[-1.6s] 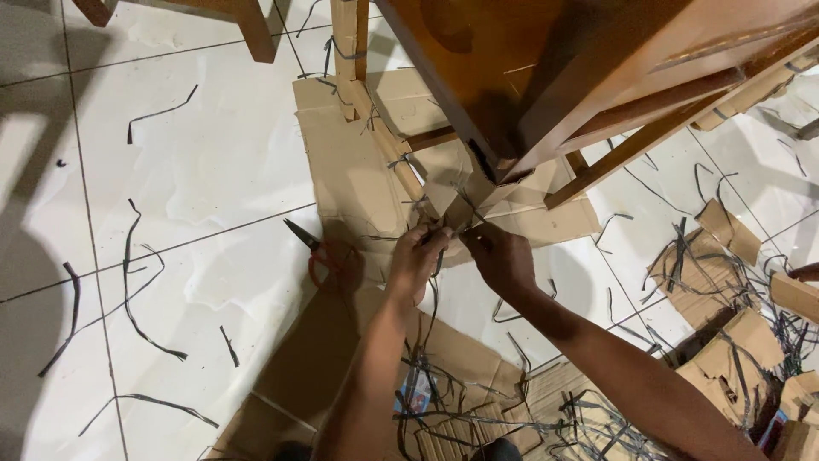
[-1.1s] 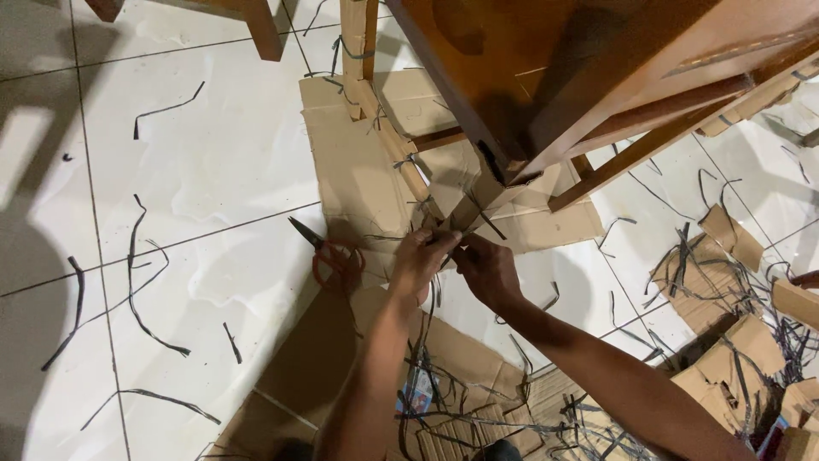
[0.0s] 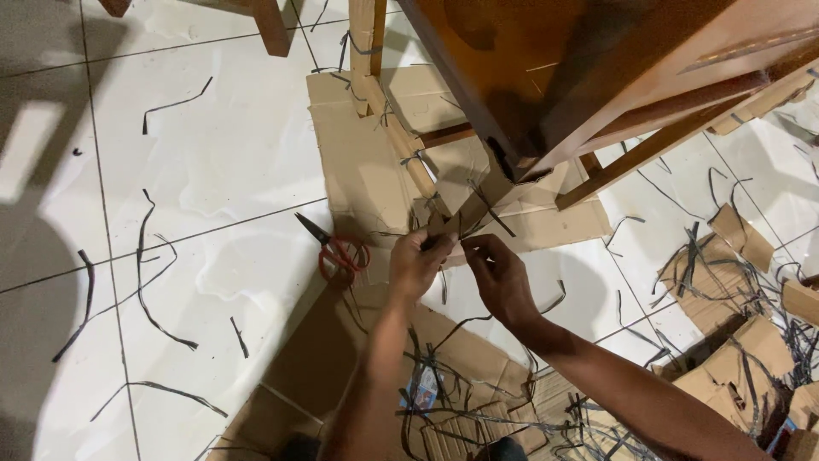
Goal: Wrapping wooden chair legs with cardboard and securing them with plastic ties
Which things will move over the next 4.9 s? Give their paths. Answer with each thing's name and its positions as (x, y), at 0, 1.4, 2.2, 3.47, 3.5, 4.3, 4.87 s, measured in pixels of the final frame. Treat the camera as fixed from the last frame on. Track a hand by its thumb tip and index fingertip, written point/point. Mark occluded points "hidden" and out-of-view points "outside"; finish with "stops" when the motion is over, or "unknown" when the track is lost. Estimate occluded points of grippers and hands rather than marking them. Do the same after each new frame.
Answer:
long black plastic tie: (459, 238) (465, 233) (461, 234) (461, 229) (462, 229) (470, 233) (475, 230)
left hand: (456, 237)/(452, 244) (451, 229)/(465, 231) (450, 229)/(463, 230) (433, 211)/(436, 220) (434, 209)/(436, 218) (442, 199)/(447, 207) (443, 217)/(453, 229)
right hand: (470, 251)/(464, 244) (475, 239)/(473, 238) (472, 242)/(473, 246) (485, 243)/(483, 232) (484, 245)/(481, 234) (490, 247)/(476, 241) (496, 230)/(487, 230)

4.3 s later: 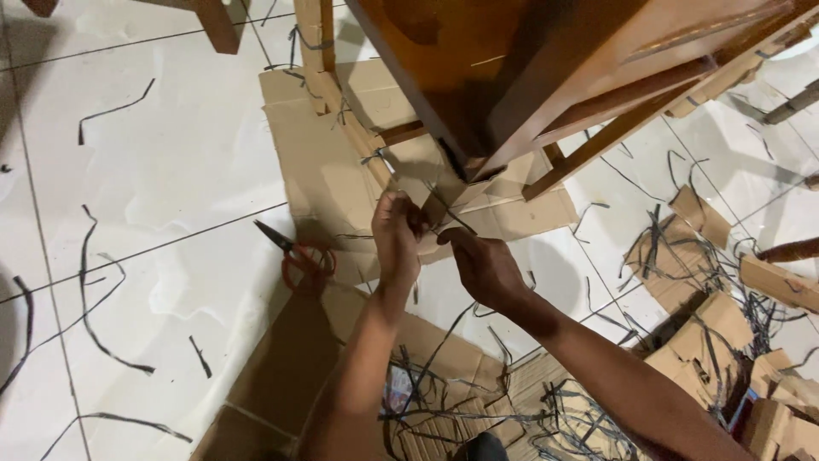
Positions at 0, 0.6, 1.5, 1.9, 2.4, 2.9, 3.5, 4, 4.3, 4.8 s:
left hand: (403, 199)/(408, 208) (403, 218)/(414, 231) (401, 232)/(407, 241) (406, 242)/(415, 250) (426, 230)/(431, 223) (431, 229)/(431, 228) (429, 232)/(428, 233) (427, 232)/(427, 233) stops
right hand: (455, 245)/(441, 240) (461, 227)/(452, 228) (445, 237)/(436, 230) (436, 242)/(434, 239) (442, 235)/(437, 235) (441, 237)/(437, 237) (442, 235)/(438, 235) (434, 238)/(435, 242) (435, 242)/(440, 237) (436, 240)/(433, 235)

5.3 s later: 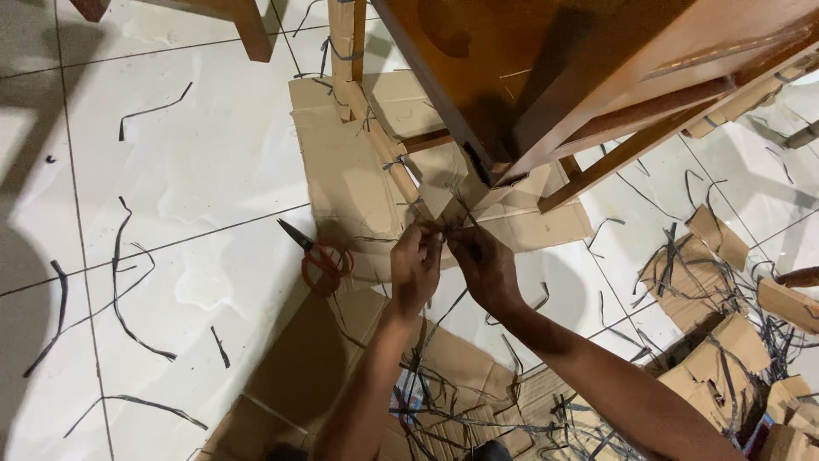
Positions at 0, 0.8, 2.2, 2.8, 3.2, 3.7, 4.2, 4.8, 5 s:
red-handled scissors: (317, 256) (317, 256) (317, 256) (317, 256) (316, 256) (316, 250) (328, 213) (381, 251) (401, 264)
long black plastic tie: (444, 233) (461, 242) (442, 278) (384, 356) (363, 347) (373, 347) (369, 285) (432, 279) (432, 279)
left hand: (438, 230)/(440, 233) (438, 223)/(440, 222) (449, 248)/(449, 255) (370, 258)/(370, 255) (308, 273)/(300, 272) (300, 262)/(303, 267) (300, 239)/(298, 231) (368, 286)/(369, 277) (401, 304)/(399, 299)
right hand: (453, 239)/(454, 240) (473, 263)/(472, 263) (444, 313)/(439, 302) (411, 396)/(425, 381) (393, 396)/(404, 385) (398, 394)/(405, 385) (374, 300)/(378, 290) (385, 293)/(394, 248) (404, 301)/(409, 246)

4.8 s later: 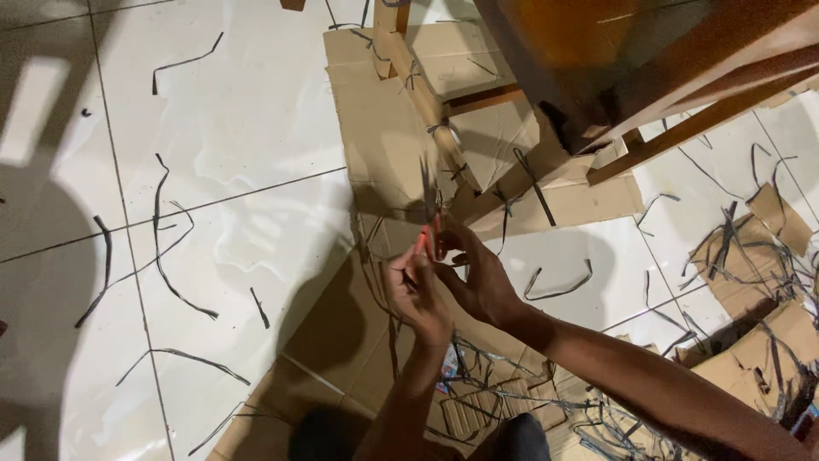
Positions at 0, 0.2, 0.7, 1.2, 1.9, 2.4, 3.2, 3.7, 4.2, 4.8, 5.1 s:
red-handled scissors: (431, 220) (451, 234) (517, 283) (560, 287) (532, 261) (534, 257) (531, 255) (517, 300) (509, 337) (506, 330) (506, 330)
long black plastic tie: (493, 259) (493, 259) (493, 259) (497, 231) (490, 229) (489, 229) (488, 229) (450, 252) (478, 266) (504, 278) (513, 275)
left hand: (418, 256)/(418, 247) (451, 277)/(449, 271) (475, 242)/(476, 229) (491, 237)/(490, 238) (486, 232)/(484, 233) (489, 233)/(486, 235) (486, 233)/(484, 236) (447, 242)/(447, 249) (476, 256)/(475, 254) (492, 213)/(459, 190) (491, 211)/(457, 185)
right hand: (433, 265)/(444, 217) (453, 273)/(461, 216) (519, 311)/(510, 266) (557, 300)/(544, 272) (523, 274)/(512, 260) (528, 271)/(518, 260) (524, 269)/(515, 258) (519, 314)/(515, 293) (484, 309)/(480, 281) (512, 305)/(505, 308) (519, 300)/(510, 307)

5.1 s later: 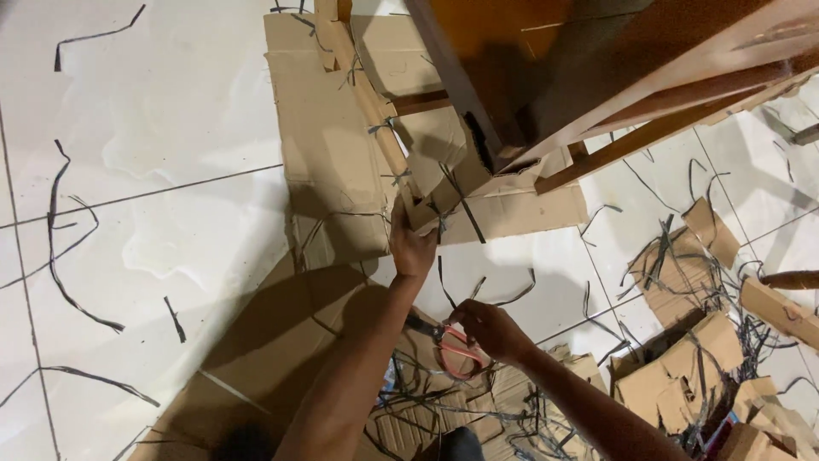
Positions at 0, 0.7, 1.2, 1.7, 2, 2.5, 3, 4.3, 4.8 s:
long black plastic tie: (448, 295) (451, 288) (473, 230) (449, 247) (448, 251) (454, 256) (464, 265) (404, 255) (408, 257)
left hand: (436, 221)/(401, 192) (438, 222)/(419, 207) (438, 221)/(413, 205) (437, 214)/(409, 196) (422, 218)/(395, 187) (401, 205)/(405, 198) (390, 212)/(399, 224) (401, 236)/(401, 239) (403, 251)/(406, 258)
right hand: (459, 315)/(450, 322) (461, 303)/(456, 309) (471, 224)/(472, 228) (439, 210)/(429, 191) (437, 192)/(422, 191) (441, 197)/(430, 187) (457, 224)/(449, 227) (414, 258)/(404, 251) (416, 275)/(413, 272)

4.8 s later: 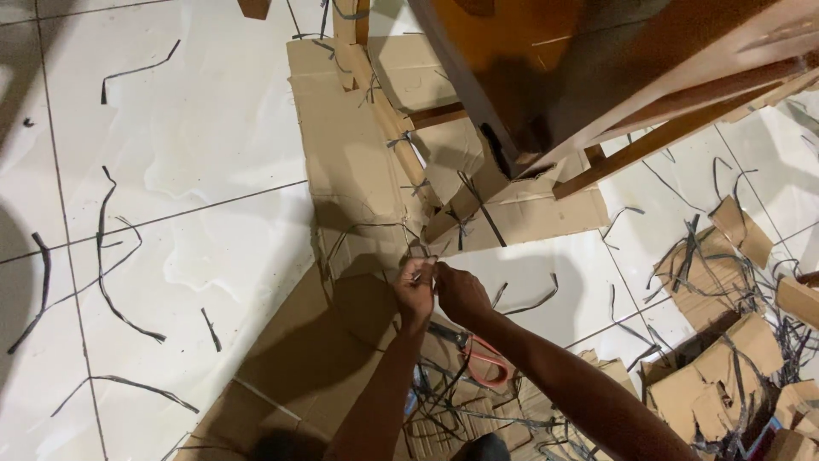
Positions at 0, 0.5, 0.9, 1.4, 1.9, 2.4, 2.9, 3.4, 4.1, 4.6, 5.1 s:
long black plastic tie: (433, 266) (435, 273) (435, 265) (432, 263) (431, 261) (432, 255) (430, 255) (430, 260) (431, 259) (430, 256) (434, 243)
left hand: (428, 260)/(431, 267) (437, 263)/(436, 270) (435, 264)/(436, 273) (437, 271)/(437, 276) (421, 260)/(425, 267) (428, 251)/(429, 260) (428, 254)/(429, 254) (428, 260)/(428, 258) (430, 258)/(430, 258) (417, 257)/(417, 268) (415, 213)/(411, 224)
right hand: (442, 284)/(438, 281) (448, 330)/(442, 319) (442, 305)/(440, 300) (433, 254)/(434, 251) (439, 259)/(441, 263) (436, 263)/(435, 261) (434, 249)/(441, 248) (432, 271)/(431, 258) (438, 256)/(436, 258) (446, 264)/(447, 265) (454, 261)/(453, 260)

